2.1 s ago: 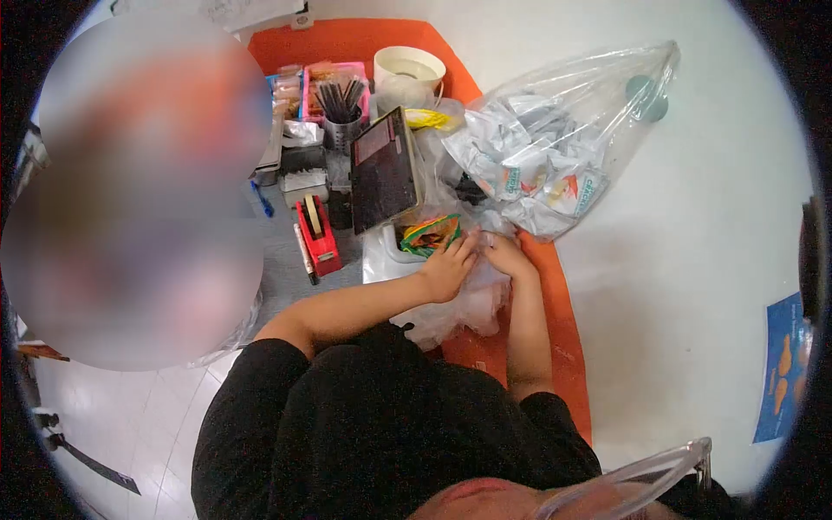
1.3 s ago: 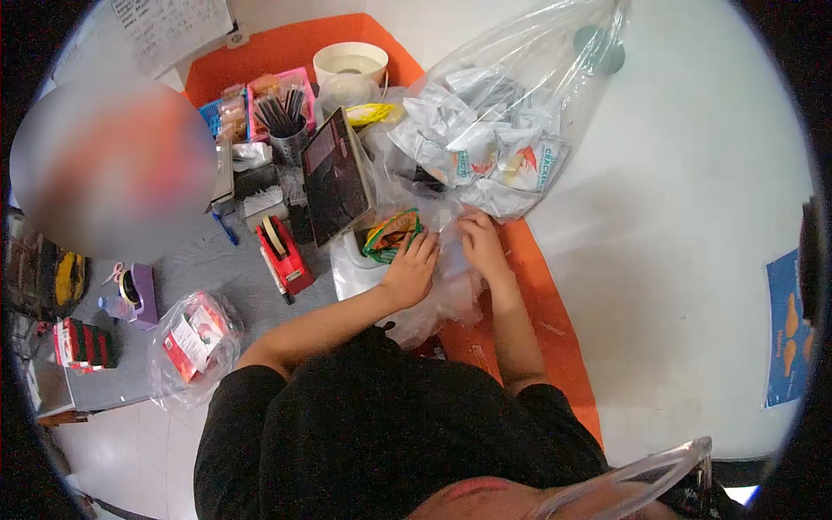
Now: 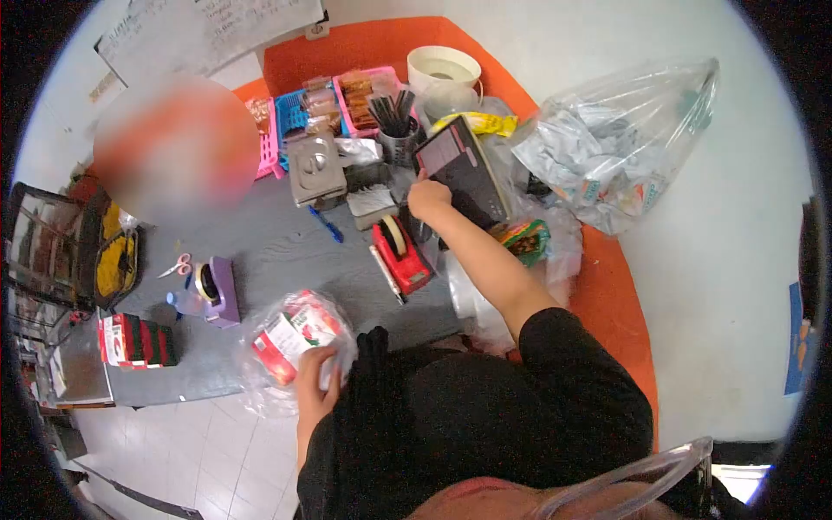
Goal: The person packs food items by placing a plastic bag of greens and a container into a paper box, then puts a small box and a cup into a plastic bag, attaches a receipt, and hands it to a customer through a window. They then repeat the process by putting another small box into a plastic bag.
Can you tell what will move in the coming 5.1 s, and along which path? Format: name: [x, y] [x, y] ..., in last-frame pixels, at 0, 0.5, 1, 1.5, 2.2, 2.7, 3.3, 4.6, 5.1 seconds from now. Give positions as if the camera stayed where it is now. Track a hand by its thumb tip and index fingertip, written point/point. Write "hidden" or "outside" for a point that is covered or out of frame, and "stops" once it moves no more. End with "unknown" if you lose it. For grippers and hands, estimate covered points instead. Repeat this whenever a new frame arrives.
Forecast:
red and white food boxes in a clear plastic bag: [298, 339] [297, 309] [290, 289] stops
small clear plastic bag: [424, 226] [386, 255] [251, 350] [251, 377] [256, 360] [262, 364] [274, 372] stops
left hand: [340, 367]/[334, 352] [293, 347]/[287, 325] [241, 330]/[249, 318] [214, 359]/[216, 357] [214, 345]/[215, 340] [220, 342]/[220, 338] [266, 352]/[259, 346] [276, 354]/[261, 350] [267, 359]/[254, 356]
right hand: [419, 194]/[426, 171] [375, 233]/[380, 217] [258, 370]/[248, 344] [280, 375]/[287, 367] [287, 351]/[287, 354] [286, 350]/[288, 354] [275, 363]/[276, 355] [283, 348]/[263, 341] [285, 362]/[279, 351]

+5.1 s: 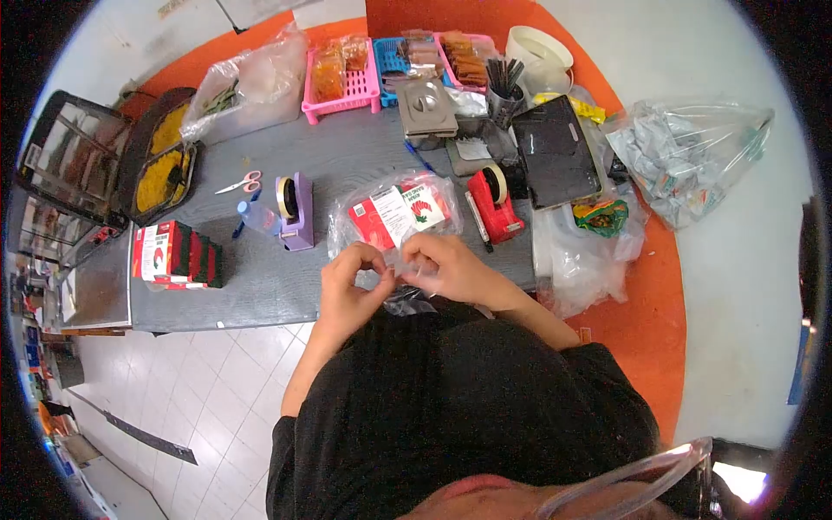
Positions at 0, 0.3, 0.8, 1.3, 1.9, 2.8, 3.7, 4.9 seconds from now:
small clear plastic bag: [404, 286] [385, 234] [394, 239] [397, 259] [407, 274] [422, 264] [281, 267] [255, 290]
left hand: [388, 271]/[378, 265] [351, 256]/[343, 262] [356, 239]/[344, 247] [369, 245]/[377, 223] [388, 267]/[385, 254] [390, 274]/[387, 271] [258, 271]/[240, 281] [243, 294]/[236, 301]
right hand: [411, 276]/[413, 261] [447, 238]/[439, 219] [438, 214]/[439, 201] [409, 240]/[408, 230] [415, 262]/[416, 241] [452, 243]/[440, 217] [321, 239]/[304, 224] [237, 216]/[240, 201]

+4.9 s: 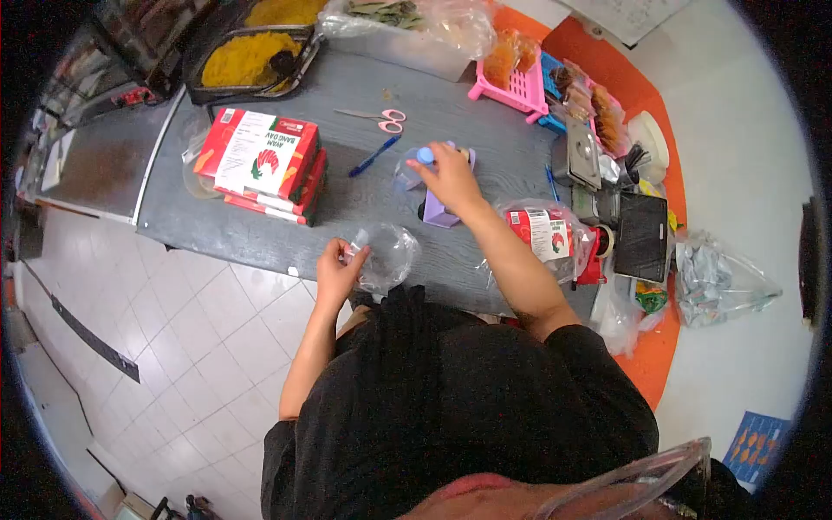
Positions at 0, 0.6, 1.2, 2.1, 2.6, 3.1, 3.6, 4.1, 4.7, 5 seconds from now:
small clear plastic bag: [385, 255] [370, 253] [384, 232] [378, 241] [380, 241] [374, 238] [356, 236] [344, 240] [356, 238] [363, 241]
small water bottle with blue cap: [416, 169] [382, 250] [379, 242] stops
left hand: [365, 253]/[351, 257] [359, 244]/[356, 255] [351, 243]/[354, 239] [365, 228]/[347, 209] [371, 228]/[370, 224] [368, 220]/[370, 225] [364, 206]/[364, 211] [384, 257]/[359, 210] [373, 249]/[362, 219] [368, 249]/[364, 226]
right hand: [414, 166]/[424, 152] [379, 262]/[383, 231] [425, 220]/[418, 226] [370, 233]/[359, 221] [379, 216]/[378, 220] [377, 236]/[384, 221] [397, 274]/[396, 265] [404, 272]/[398, 242] [397, 261]/[400, 249] [386, 251]/[393, 245]

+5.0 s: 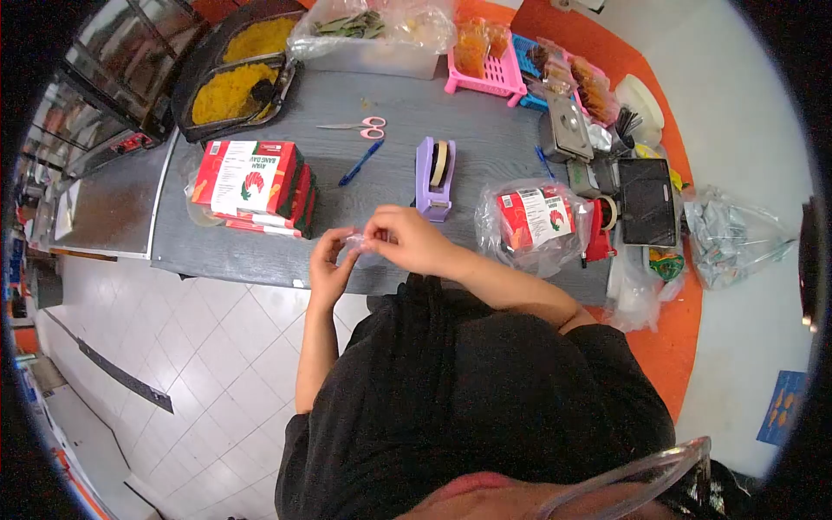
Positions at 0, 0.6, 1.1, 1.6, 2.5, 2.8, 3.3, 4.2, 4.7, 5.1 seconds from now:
red and white food boxes in a clear plastic bag: [534, 218] [534, 218] [532, 218] [550, 220] [532, 231] [524, 231] [522, 236] [299, 312] [313, 289] [312, 291]
small clear plastic bag: [363, 247] [360, 246] [352, 241] [339, 239] [339, 239] [339, 239] [339, 239] [365, 240] stops
left hand: [359, 251]/[352, 230] [319, 214]/[326, 211] [390, 229]/[371, 206] [523, 189]/[524, 194] [558, 273]/[555, 251] [549, 213]/[550, 210] [531, 216]/[526, 204] [276, 323]/[266, 313] [303, 300]/[290, 288] [293, 298]/[290, 288]
right hand: [368, 248]/[375, 242] [381, 260]/[382, 259] [562, 213]/[585, 196] [640, 192]/[639, 184] [515, 291]/[511, 234] [594, 252]/[587, 236] [585, 269]/[560, 259] [350, 243]/[345, 240] [343, 237]/[333, 234] [350, 239]/[348, 235]

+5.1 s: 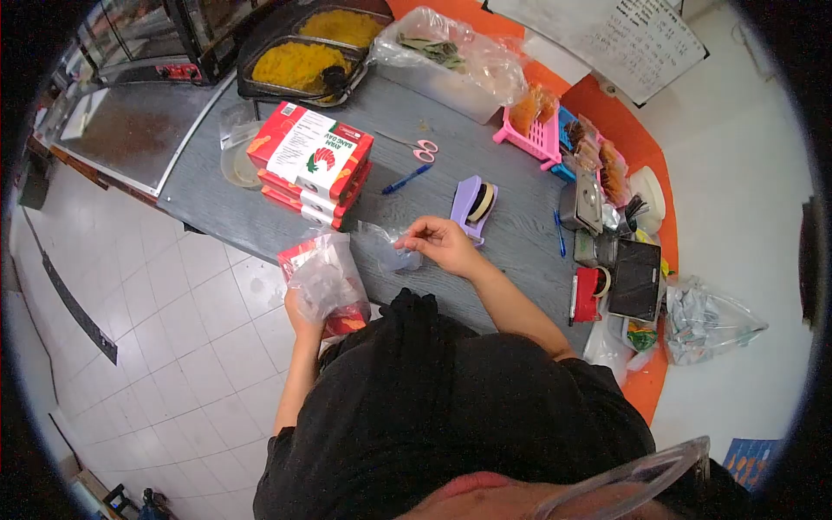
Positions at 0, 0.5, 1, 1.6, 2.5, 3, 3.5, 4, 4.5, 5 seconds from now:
red and white food boxes in a clear plastic bag: [325, 285] [326, 284] [325, 284] [327, 284] [329, 283] [330, 283] [330, 285] [427, 290] [485, 283] [514, 292]
small clear plastic bag: [391, 250] [398, 249] [394, 250] [395, 253] [400, 248] [400, 248] [407, 253] [517, 293] [545, 302] [551, 306]
small water bottle with blue cap: [400, 256] [405, 256] [402, 257] [401, 257] [404, 254] [404, 253] [412, 257] [526, 298] [556, 306] [563, 312]
left hand: [320, 285]/[315, 274] [323, 284]/[320, 275] [323, 283]/[319, 274] [324, 287]/[318, 276] [326, 285]/[320, 271] [327, 285]/[321, 272] [328, 285]/[320, 271] [414, 285]/[405, 277] [474, 282]/[470, 271] [515, 280]/[504, 273]
right hand: [407, 244]/[406, 240] [409, 238]/[407, 235] [410, 237]/[406, 228] [374, 245]/[379, 240] [391, 227]/[390, 224] [399, 234]/[392, 227] [412, 245]/[417, 241] [549, 279]/[545, 274] [595, 303]/[598, 295] [603, 317]/[600, 307]

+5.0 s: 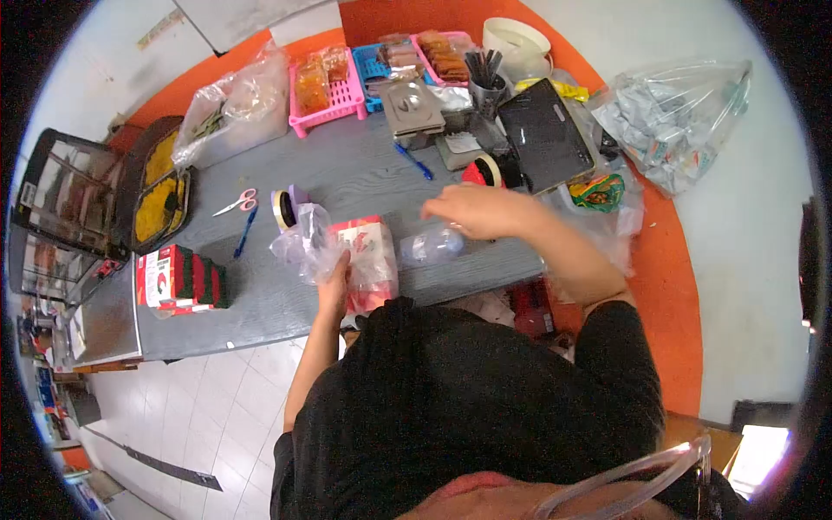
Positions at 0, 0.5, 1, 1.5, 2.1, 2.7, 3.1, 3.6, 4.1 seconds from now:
red and white food boxes in a clear plastic bag: [363, 263] [360, 261] [361, 243] [365, 239] [364, 242] [364, 242] [364, 236] stops
small clear plastic bag: [432, 243] [456, 231] [413, 229] [415, 225] [415, 223] [422, 224] [425, 215] [418, 221] [420, 220]
small water bottle with blue cap: [433, 244] [456, 232] [413, 230] [414, 226] [413, 223] [420, 225] [424, 216] [417, 221] [418, 221]
thin white tie: hidden hidden hidden hidden [457, 122] [376, 235] [369, 234] [360, 233] [360, 235]
left hand: [346, 254]/[344, 252] [345, 264]/[346, 257] [355, 266]/[352, 260] [356, 244]/[356, 253] [356, 244]/[353, 250] [356, 246]/[350, 241] [359, 254]/[352, 239] stops
right hand: [451, 225]/[436, 217] [438, 204]/[427, 181] [368, 258]/[332, 232] [464, 141]/[463, 139] [459, 131]/[463, 130] [368, 239]/[367, 235] [388, 241]/[390, 236] [370, 250]/[367, 237] [364, 239]/[363, 229]

